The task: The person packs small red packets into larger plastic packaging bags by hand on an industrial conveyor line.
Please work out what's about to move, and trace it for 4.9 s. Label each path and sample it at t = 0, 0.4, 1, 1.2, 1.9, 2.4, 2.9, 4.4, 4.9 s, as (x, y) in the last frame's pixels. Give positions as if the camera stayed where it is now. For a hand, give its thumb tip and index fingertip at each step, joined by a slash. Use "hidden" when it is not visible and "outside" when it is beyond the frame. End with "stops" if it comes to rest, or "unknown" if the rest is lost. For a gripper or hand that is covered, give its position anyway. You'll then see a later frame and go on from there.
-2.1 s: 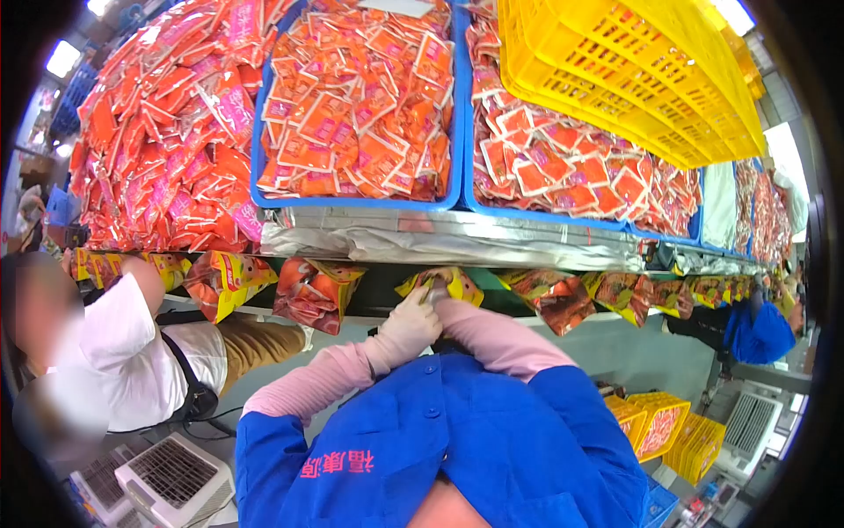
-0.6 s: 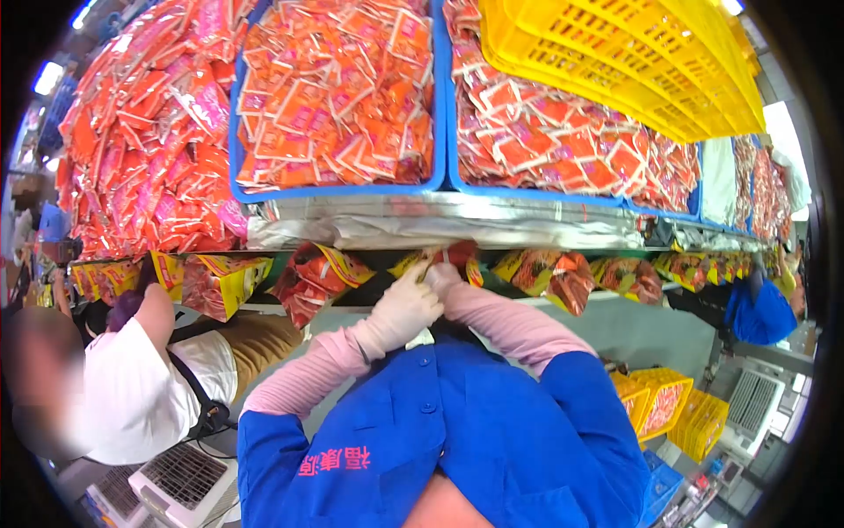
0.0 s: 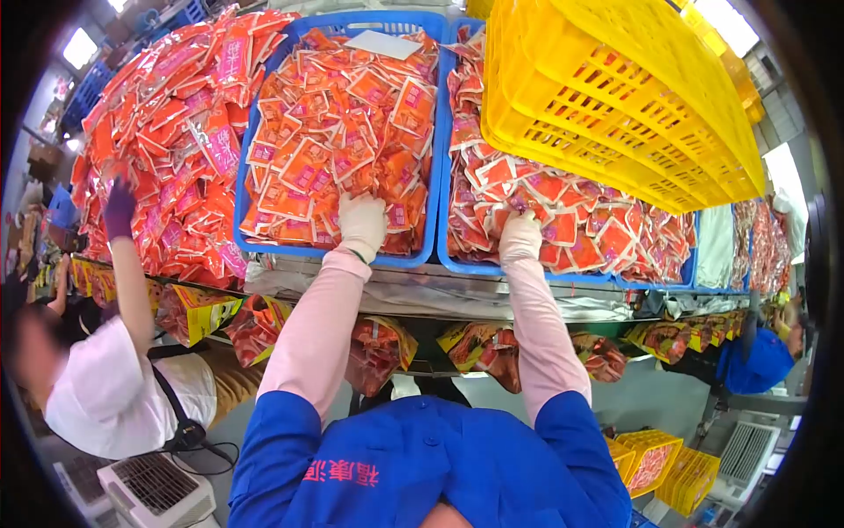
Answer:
small orange-red packet: (361, 193) (456, 354) hidden hidden hidden hidden hidden hidden hidden
small red packet with white edges: (514, 209) (515, 257) hidden hidden hidden hidden hidden hidden hidden
small red packet with white edges: hidden hidden hidden hidden (516, 228) (466, 369) (396, 356) hidden hidden
yellow and red packaging bag: (483, 351) (483, 351) (415, 336) (391, 351) (281, 342) stops
yellow and red packaging bag: (597, 356) (597, 356) (597, 356) (597, 356) (597, 356) (431, 365) (390, 343) hidden hidden
left hand: (383, 215)/(374, 208) (436, 363)/(450, 357) (406, 387)/(403, 387) (381, 380)/(381, 376) (395, 243)/(395, 227) (417, 388)/(424, 379) (371, 374)/(373, 373) (438, 382)/(439, 377) (409, 374)/(410, 369)
right hand: (516, 214)/(522, 211) (532, 257)/(524, 244) (409, 358)/(411, 356) (403, 373)/(400, 365) (523, 233)/(516, 215) (471, 381)/(465, 365) (399, 367)/(396, 358) (478, 381)/(476, 376) (459, 349)/(457, 341)

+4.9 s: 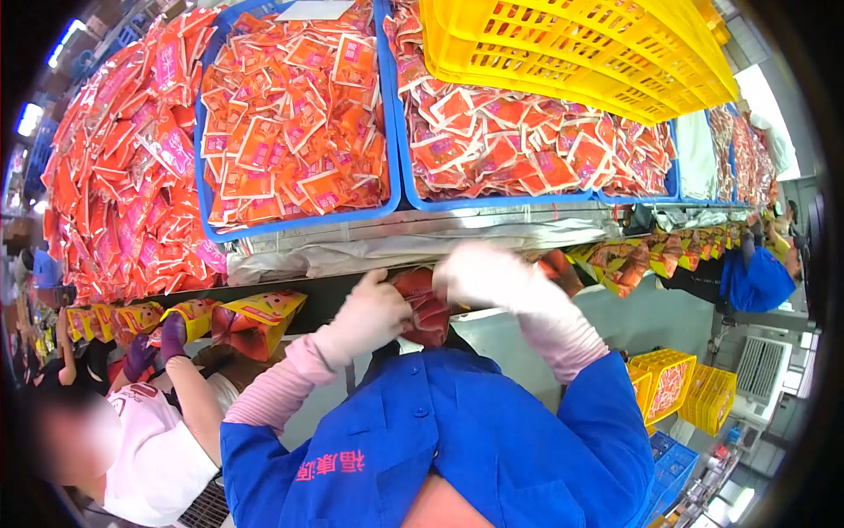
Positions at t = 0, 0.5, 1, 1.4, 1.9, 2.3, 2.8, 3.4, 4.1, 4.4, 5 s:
small red packet with white edges: hidden (483, 169) (492, 270) hidden hidden hidden hidden hidden hidden hidden hidden
small red packet with white edges: hidden hidden hidden hidden (447, 168) (425, 211) (521, 310) hidden hidden hidden hidden
small red packet with white edges: hidden hidden hidden hidden hidden hidden hidden hidden (509, 215) (450, 318) hidden
left hand: (402, 325)/(402, 319) (330, 190)/(337, 182) (469, 327)/(474, 308) (420, 324)/(419, 321) (324, 198)/(313, 196) (384, 209)/(384, 204) (426, 349)/(443, 328) (399, 332)/(395, 323) (485, 318)/(497, 313) (430, 328)/(439, 313) (396, 329)/(393, 328)
right hand: (446, 288)/(443, 281) (489, 172)/(485, 146) (511, 281)/(506, 250) (429, 308)/(429, 305) (465, 183)/(465, 182) (461, 185)/(450, 188) (520, 310)/(517, 292) (415, 300)/(408, 296) (501, 219)/(499, 198) (478, 303)/(467, 292) (403, 313)/(405, 312)

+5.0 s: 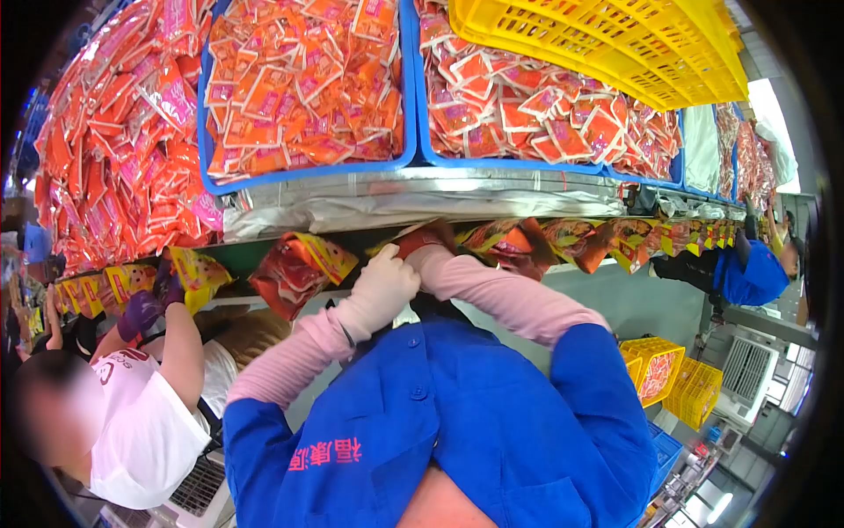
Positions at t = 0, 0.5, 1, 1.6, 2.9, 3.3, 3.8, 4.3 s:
small red packet with white edges: hidden (479, 133) (460, 238) hidden hidden hidden hidden hidden
small red packet with white edges: hidden hidden hidden hidden hidden (445, 129) (424, 260) hidden
left hand: (405, 287)/(402, 285) (344, 144)/(326, 138) (441, 282)/(447, 270) (361, 187)/(351, 186) (360, 207)/(361, 204) (331, 141)/(333, 142) (404, 285)/(408, 267) (369, 261)/(369, 256)
right hand: (407, 274)/(409, 273) (474, 136)/(487, 122) (467, 247)/(459, 220) (407, 220)/(402, 213) (400, 261)/(397, 258) (439, 137)/(452, 126) (438, 259)/(426, 237) (380, 270)/(373, 267)

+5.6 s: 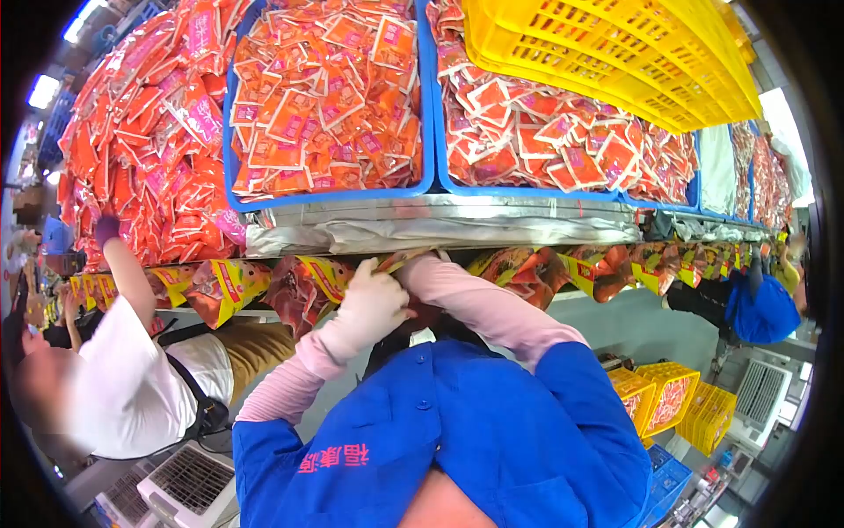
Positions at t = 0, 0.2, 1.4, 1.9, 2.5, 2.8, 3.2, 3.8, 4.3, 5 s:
small red packet with white edges: hidden hidden hidden (462, 154) (451, 242) (415, 301) hidden hidden hidden hidden
small red packet with white edges: hidden hidden hidden hidden hidden hidden hidden (471, 149) (415, 278) hidden
left hand: (399, 308)/(397, 303) (344, 176)/(331, 173) (368, 194)/(359, 178) (395, 148)/(390, 138) (404, 285)/(423, 263) (386, 324)/(390, 303) (368, 313)/(368, 313) (347, 149)/(345, 139) (397, 316)/(399, 307) (377, 176)/(371, 167)
right hand: (398, 285)/(399, 268) (449, 187)/(450, 182) (555, 131)/(568, 127) (462, 168)/(461, 159) (478, 244)/(479, 218) (428, 298)/(426, 289) (379, 303)/(382, 300) (472, 152)/(477, 147) (440, 283)/(438, 268) (478, 193)/(484, 191)

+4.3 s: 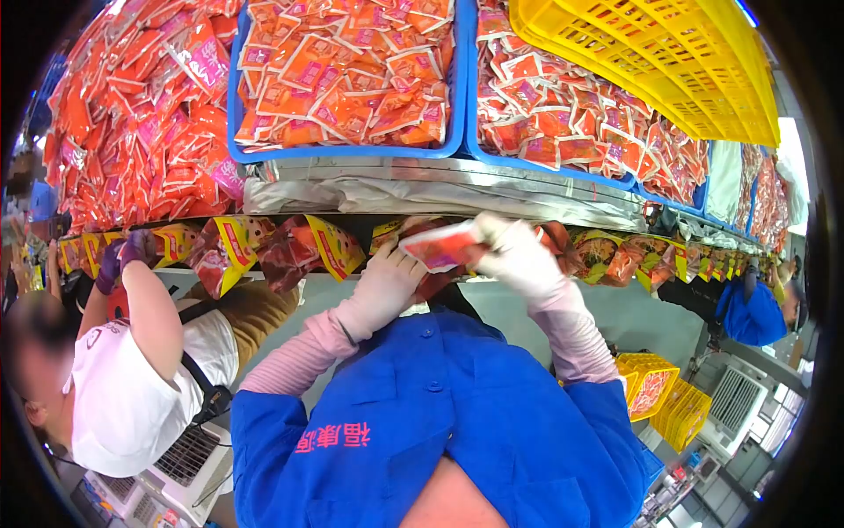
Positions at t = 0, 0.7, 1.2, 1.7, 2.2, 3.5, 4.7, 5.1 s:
small orange-red packet: hidden hidden hidden hidden hidden hidden (333, 103) (420, 214)
small red packet with white edges: hidden hidden hidden hidden hidden hidden (549, 114) (556, 140)
left hand: (414, 284)/(418, 274) (404, 132)/(398, 122) (443, 273)/(448, 264) (403, 266)/(402, 262) (420, 122)/(414, 110) (418, 133)/(404, 122) (360, 130)/(346, 113) (405, 226)/(424, 210)
right hand: (470, 253)/(469, 237) (509, 163)/(513, 162) (513, 206)/(494, 196) (400, 273)/(403, 266) (514, 122)/(510, 112) (534, 146)/(537, 141) (532, 129)/(539, 118) (550, 156)/(547, 130)

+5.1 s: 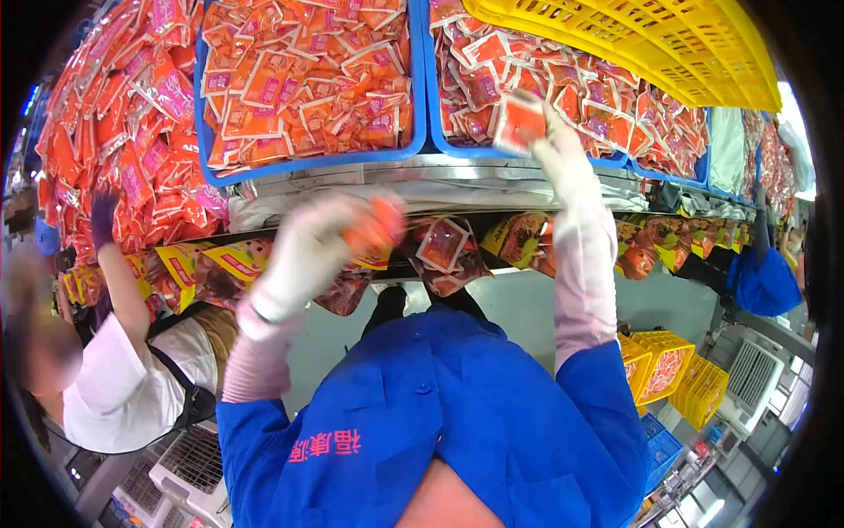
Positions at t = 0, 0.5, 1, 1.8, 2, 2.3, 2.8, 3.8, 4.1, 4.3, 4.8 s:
small orange-red packet: hidden hidden hidden (386, 286) (362, 294) (328, 305) (335, 254) hidden hidden hidden hidden
small red packet with white edges: hidden hidden hidden (453, 176) (381, 245) hidden hidden hidden hidden hidden hidden
small red packets with white edges: hidden hidden hidden hidden hidden hidden hidden hidden hidden (471, 112) (393, 256)
left hand: (361, 240)/(377, 222) (380, 287)/(380, 282) (349, 283)/(341, 279) (356, 266)/(366, 252) (360, 277)/(362, 263) (306, 300)/(308, 290) (332, 287)/(331, 278) (340, 273)/(334, 271) (342, 123)/(331, 113) (329, 125)/(322, 115) (392, 298)/(387, 270)
right hand: (515, 144)/(510, 116) (404, 272)/(404, 268) (360, 277)/(353, 264) (440, 198)/(434, 177) (394, 265)/(389, 240) (359, 294)/(364, 285) (473, 128)/(489, 109) (367, 275)/(365, 268) (479, 128)/(490, 111) (473, 126)/(481, 110) (401, 229)/(390, 206)

